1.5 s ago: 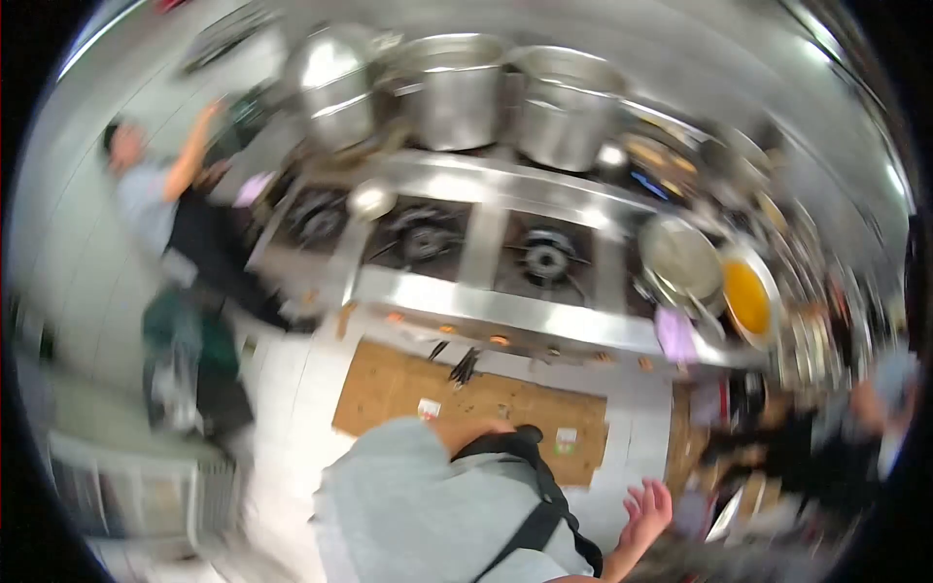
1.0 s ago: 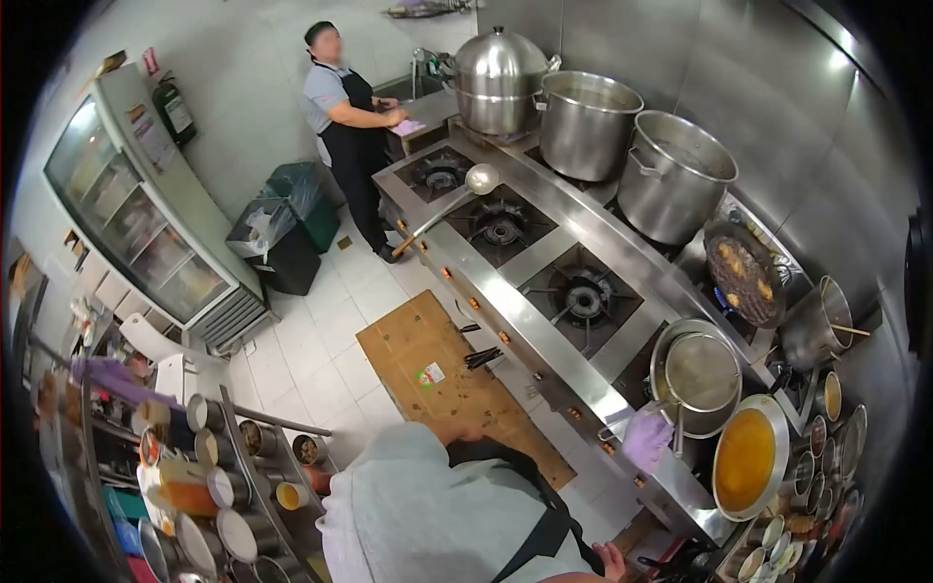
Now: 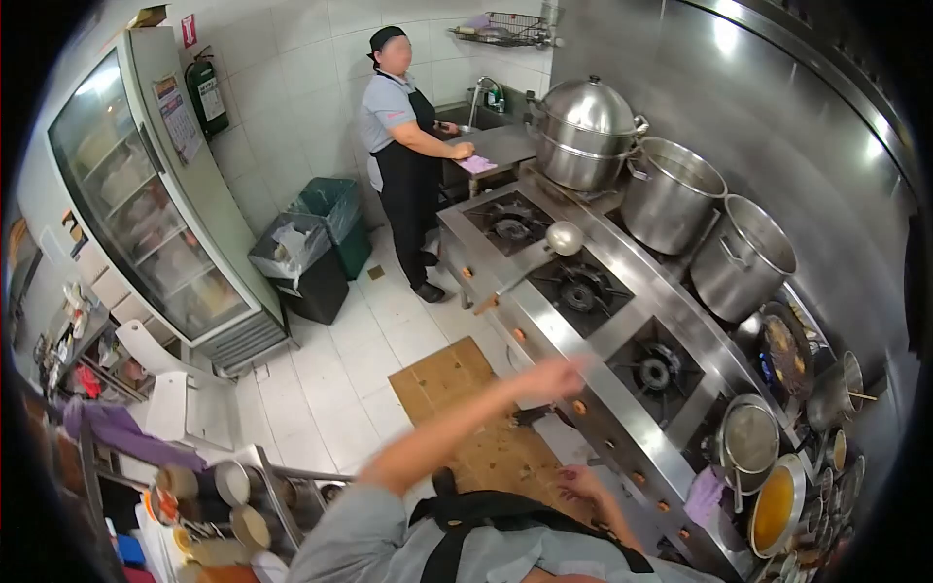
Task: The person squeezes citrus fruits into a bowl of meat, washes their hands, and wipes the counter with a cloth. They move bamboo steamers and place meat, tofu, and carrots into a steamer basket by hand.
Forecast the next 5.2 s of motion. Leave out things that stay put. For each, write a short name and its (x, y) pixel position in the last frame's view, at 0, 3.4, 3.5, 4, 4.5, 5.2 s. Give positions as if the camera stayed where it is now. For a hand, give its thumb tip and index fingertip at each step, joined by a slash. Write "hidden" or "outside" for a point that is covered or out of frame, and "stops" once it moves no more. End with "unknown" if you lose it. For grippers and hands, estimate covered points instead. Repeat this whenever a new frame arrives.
left hand: (576, 382)/(586, 363) (562, 21)/(561, 25) (567, 30)/(572, 32) (534, 59)/(535, 61) (493, 334)/(492, 327) (598, 465)/(593, 467)
right hand: (558, 481)/(556, 474) (455, 285)/(452, 288) (427, 306)/(424, 308) (405, 332)/(407, 336) (412, 442)/(405, 440) outside

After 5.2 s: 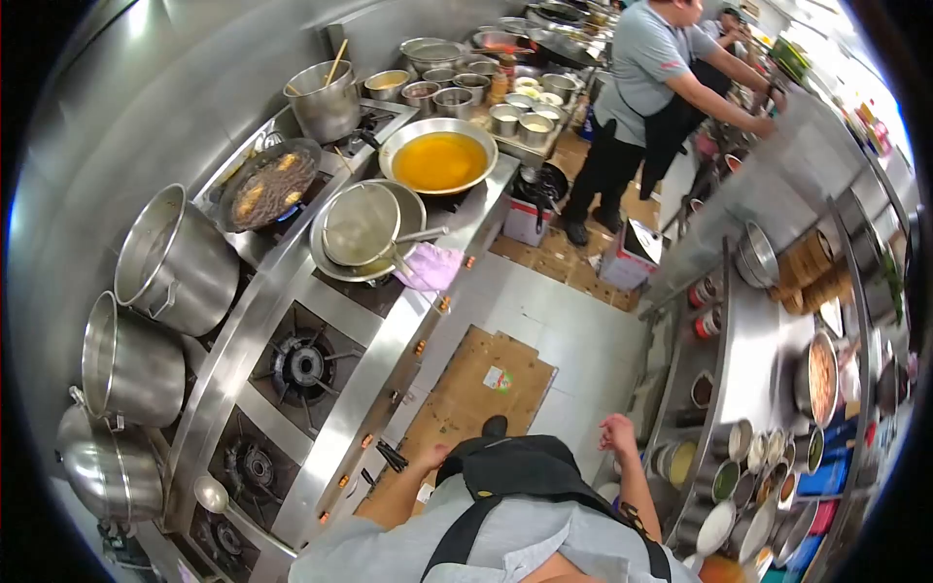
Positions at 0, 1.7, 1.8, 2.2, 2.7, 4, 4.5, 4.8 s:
left hand: (447, 444)/(450, 444) (608, 436)/(608, 438) (610, 452)/(610, 453) (546, 565)/(544, 564) (589, 540)/(586, 538) unknown
right hand: (607, 420)/(603, 424) (529, 292)/(532, 291) (513, 316)/(517, 316) (441, 459)/(445, 456) outside unknown

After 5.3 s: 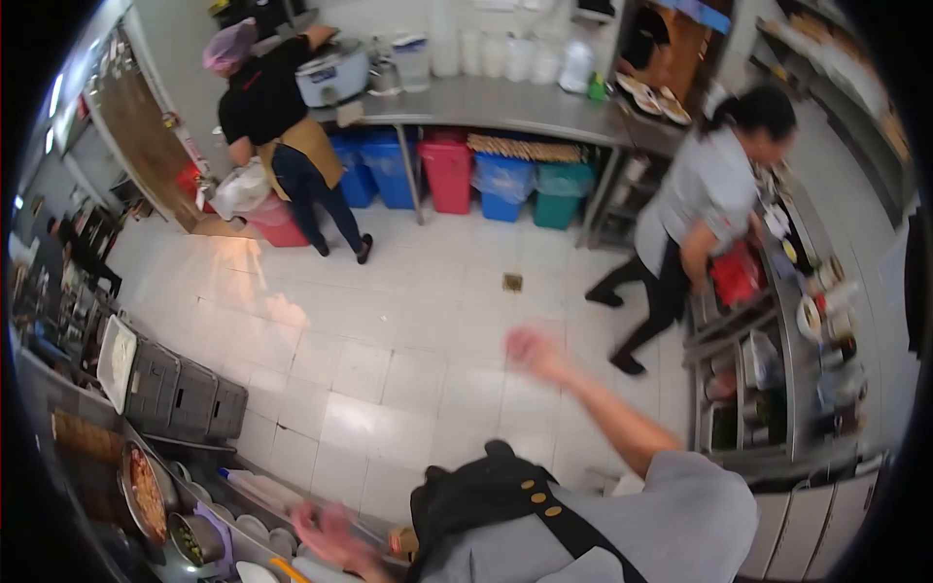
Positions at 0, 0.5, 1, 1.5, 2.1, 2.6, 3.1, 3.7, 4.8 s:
knife with orange handle: (296, 576) (296, 576) (296, 576) (296, 576) outside outside stops
left hand: (323, 524)/(298, 506) (210, 489)/(195, 493) (200, 550)/(206, 571) (220, 544)/(236, 565) (280, 553)/(286, 566) (289, 560)/(288, 570) (195, 515)/(197, 516) (179, 506)/(180, 507) (118, 481)/(110, 467)
right hand: (510, 349)/(504, 342) (245, 432)/(238, 431) (178, 485)/(183, 492) (203, 466)/(215, 474) (206, 474)/(217, 487) (195, 458)/(203, 474) (156, 459)/(157, 466) (187, 542)/(192, 545) (116, 464)/(117, 473)

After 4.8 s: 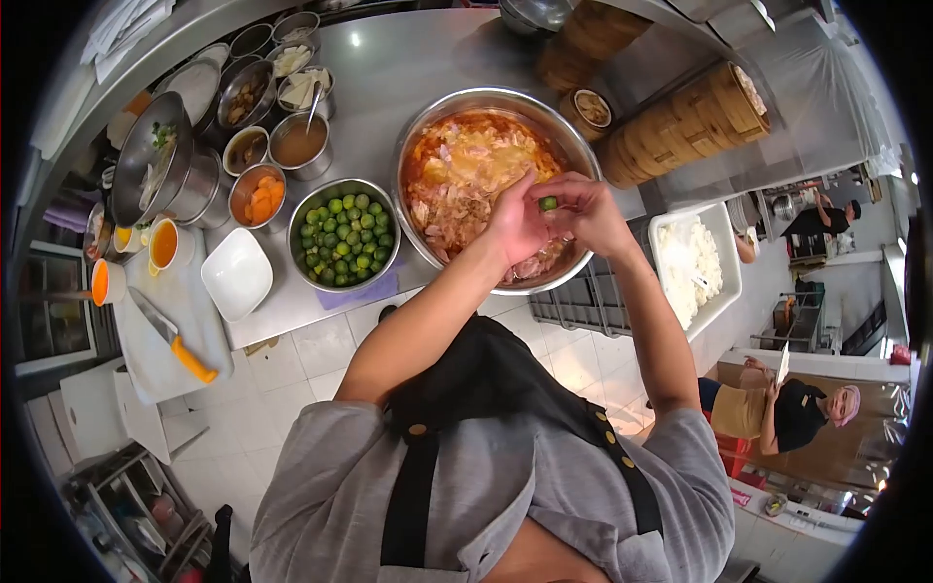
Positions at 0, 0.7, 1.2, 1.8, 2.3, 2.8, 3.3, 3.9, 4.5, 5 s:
small green citrus fruit: (548, 203) hidden hidden (516, 195) (511, 192) (510, 202) hidden hidden hidden hidden
left hand: (530, 166)/(566, 179) (504, 166)/(537, 171) (507, 172)/(517, 176) (507, 166)/(520, 167) (500, 161)/(512, 161) (497, 180)/(510, 175) (496, 190)/(504, 182) (482, 179)/(493, 175) (454, 168)/(474, 168) (465, 180)/(486, 181)
right hand: (551, 211)/(540, 188) (528, 204)/(516, 188) (520, 202)/(513, 191) (539, 191)/(518, 181) (525, 188)/(510, 179) (522, 202)/(513, 191) (511, 216)/(507, 201) (503, 188)/(493, 178) (266, 168)/(264, 171) (304, 195)/(296, 187)

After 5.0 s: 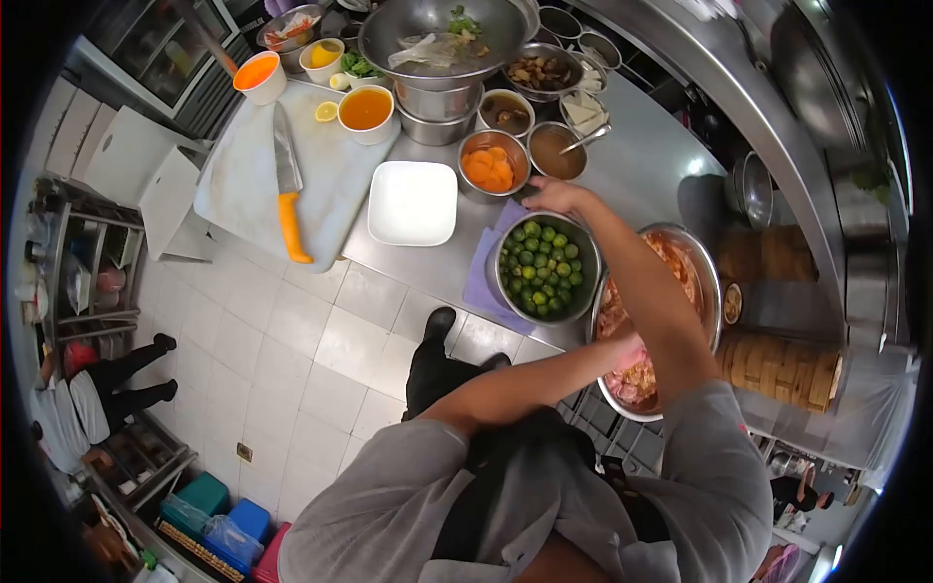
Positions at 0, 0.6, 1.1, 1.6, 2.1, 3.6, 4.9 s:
small green citrus fruit: hidden hidden hidden (573, 243) (685, 339) (691, 339) hidden
left hand: (658, 308)/(668, 321) (646, 309)/(656, 334) (660, 331)/(659, 346) (651, 312)/(658, 330) (680, 322)/(691, 325) (685, 315)/(689, 316) (681, 308)/(691, 319)
right hand: (528, 199)/(521, 184) (591, 144)/(594, 131) (541, 245)/(532, 204) (578, 252)/(583, 234) (688, 340)/(689, 330) (693, 339)/(696, 337) (700, 334)/(699, 330)

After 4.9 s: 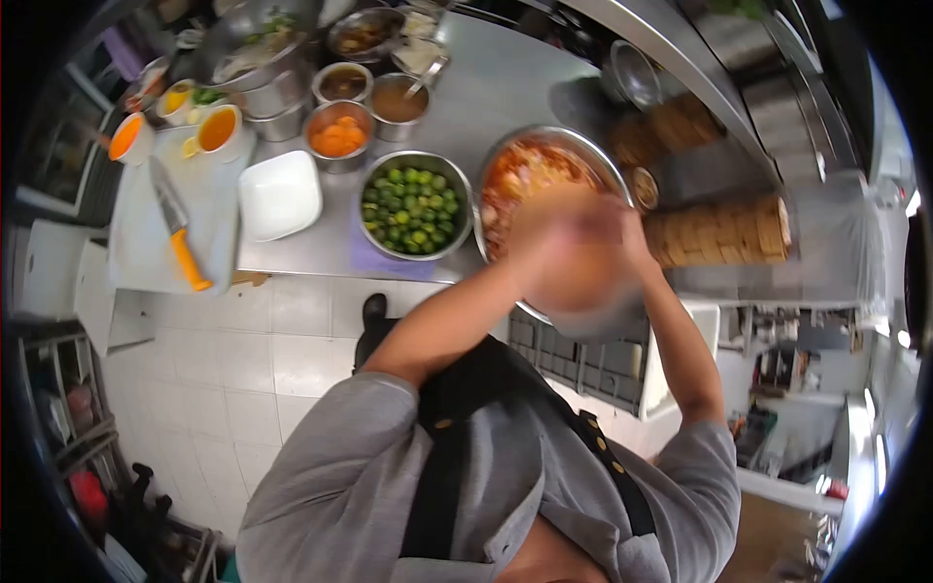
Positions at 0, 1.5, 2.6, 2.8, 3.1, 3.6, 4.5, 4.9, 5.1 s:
small green citrus fruit: hidden (581, 217) (597, 237) (606, 241) (604, 238) (599, 232) (581, 225) (568, 225) (573, 219)
left hand: (573, 197)/(588, 204) (576, 201)/(588, 201) (585, 213)/(593, 211) (593, 217)/(603, 217) (597, 217)/(608, 216) (597, 210)/(605, 211) (565, 209)/(575, 214) (555, 200)/(563, 206) (558, 197)/(566, 206)
right hand: (597, 211)/(595, 208) (581, 215)/(580, 205) (593, 233)/(598, 224) (606, 231)/(604, 220) (611, 236)/(604, 220) (605, 231)/(603, 224) (582, 225)/(588, 223) (571, 225)/(572, 219) (573, 219)/(574, 216)

